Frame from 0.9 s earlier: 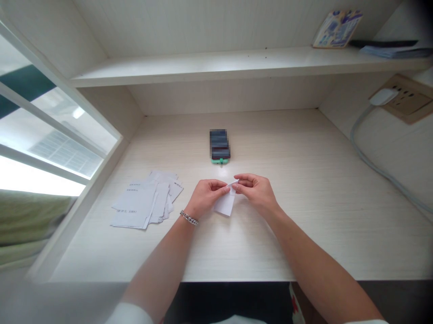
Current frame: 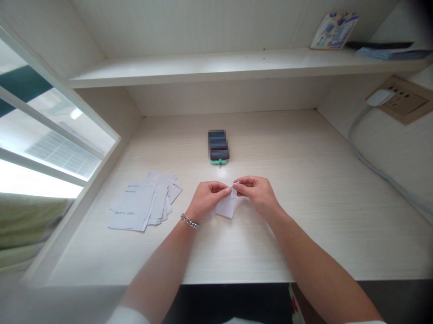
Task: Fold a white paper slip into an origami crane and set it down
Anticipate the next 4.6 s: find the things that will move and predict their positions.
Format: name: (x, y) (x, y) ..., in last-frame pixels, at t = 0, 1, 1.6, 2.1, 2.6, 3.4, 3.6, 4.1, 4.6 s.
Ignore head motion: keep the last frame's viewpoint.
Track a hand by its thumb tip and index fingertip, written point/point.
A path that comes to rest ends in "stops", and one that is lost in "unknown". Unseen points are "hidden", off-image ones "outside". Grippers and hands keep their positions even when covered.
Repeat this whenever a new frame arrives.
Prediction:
left hand: (232, 191)/(231, 192) (232, 190)/(232, 192) (235, 197)/(234, 188) (235, 198)/(234, 189) (232, 189)/(233, 191) (223, 180)/(223, 189) (228, 183)/(229, 187) (229, 186)/(229, 188) (227, 187)/(227, 190)

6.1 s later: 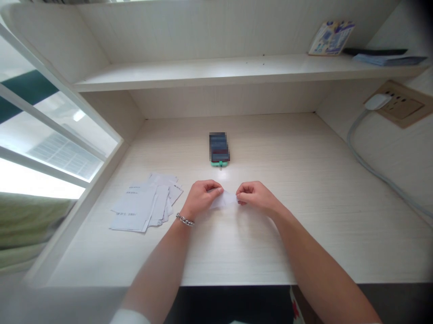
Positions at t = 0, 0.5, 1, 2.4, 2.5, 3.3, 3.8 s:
folded white paper slip: (225, 198) (220, 191) (222, 210) (225, 199) (225, 199) (222, 199) (226, 191)
left hand: (223, 190)/(224, 193) (217, 183)/(216, 185) (227, 196)/(229, 200) (227, 187)/(227, 190) (227, 188)/(227, 190) (223, 190)/(225, 193) (222, 183)/(222, 182)
right hand: (240, 198)/(237, 200) (241, 183)/(239, 187) (231, 194)/(230, 197) (233, 188)/(233, 191) (233, 188)/(233, 191) (242, 187)/(238, 186) (238, 185)/(237, 188)

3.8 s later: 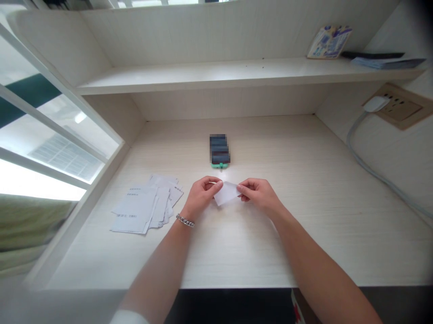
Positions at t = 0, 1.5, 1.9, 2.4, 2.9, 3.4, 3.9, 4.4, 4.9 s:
folded white paper slip: (227, 193) (226, 200) (227, 206) (227, 203) (225, 203) (226, 204) (225, 201) (227, 203) (228, 203)
left hand: (222, 185)/(222, 184) (223, 192)/(226, 189) (226, 196)/(231, 194) (226, 194)/(227, 189) (227, 193)/(226, 187) (228, 195)/(227, 188) (226, 192)/(224, 185) (231, 193)/(231, 195) (232, 195)/(232, 196)
right hand: (238, 187)/(237, 190) (239, 195)/(232, 189) (234, 195)/(230, 194) (232, 198)/(230, 194) (232, 201)/(228, 194) (231, 202)/(228, 195) (233, 197)/(233, 188) (234, 192)/(235, 187) (236, 191)/(235, 191)

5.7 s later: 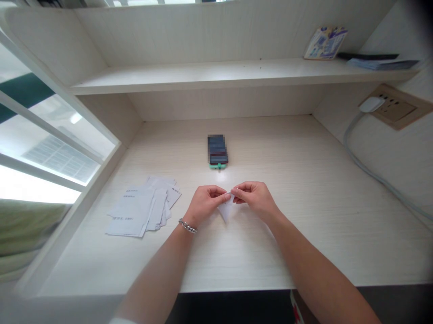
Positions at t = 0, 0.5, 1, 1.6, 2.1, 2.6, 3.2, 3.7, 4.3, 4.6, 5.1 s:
folded white paper slip: (226, 206) (225, 207) (223, 206) (226, 201) (226, 196) (227, 200) stops
left hand: (231, 197)/(229, 197) (231, 196)/(229, 198) (229, 196)/(227, 198) (229, 194)/(227, 191) (225, 190)/(225, 189) (226, 192)/(226, 193) stops

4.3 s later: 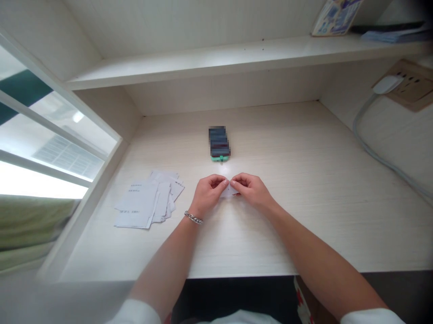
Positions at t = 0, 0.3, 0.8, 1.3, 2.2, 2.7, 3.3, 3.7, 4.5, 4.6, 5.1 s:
folded white paper slip: (229, 191) (229, 191) (230, 192) (215, 180) (226, 186) (217, 180) (234, 194) (238, 193) (236, 189) (234, 186) (232, 179)
left hand: (229, 183)/(229, 183) (229, 182)/(229, 184) (228, 182)/(228, 185) (211, 173)/(211, 174) (220, 176)/(220, 178) (213, 171)/(213, 172) (229, 188)/(232, 189) (225, 195)/(236, 189) (231, 186)/(233, 184) (230, 184)/(231, 181) (230, 182)/(228, 183)
right hand: (231, 184)/(230, 185) (231, 185)/(230, 187) (236, 187)/(234, 190) (240, 186)/(240, 188) (240, 189)/(238, 190) (241, 179)/(241, 182) (237, 178)/(237, 181) (239, 178)/(240, 181) (242, 171)/(238, 177) (239, 175)/(236, 181) (235, 178)/(235, 186)

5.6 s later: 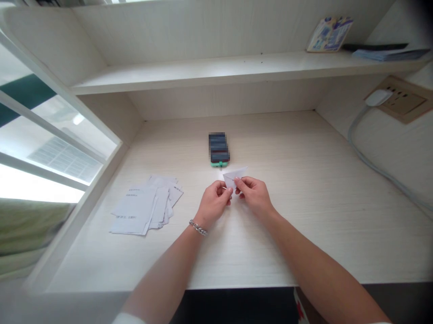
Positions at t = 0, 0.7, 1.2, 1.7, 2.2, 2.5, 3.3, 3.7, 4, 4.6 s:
folded white paper slip: (232, 178) (234, 177) (228, 185) (231, 185) (232, 181) (232, 181) (233, 182) (233, 186) (235, 190) (237, 195)
left hand: (235, 189)/(231, 191) (235, 191)/(231, 207) (224, 182)/(224, 186) (226, 184)/(226, 179) (233, 191)/(230, 179) (235, 193)/(230, 180) (235, 193)/(229, 177) (225, 181)/(225, 181) (229, 184)/(228, 180) (233, 191)/(230, 183)
right hand: (237, 179)/(235, 188) (240, 177)/(239, 187) (233, 183)/(231, 191) (239, 181)/(235, 182) (236, 181)/(234, 185) (236, 182)/(232, 184) (237, 187)/(234, 183) (238, 187)/(232, 185) (234, 188)/(232, 183) (235, 191)/(234, 186)

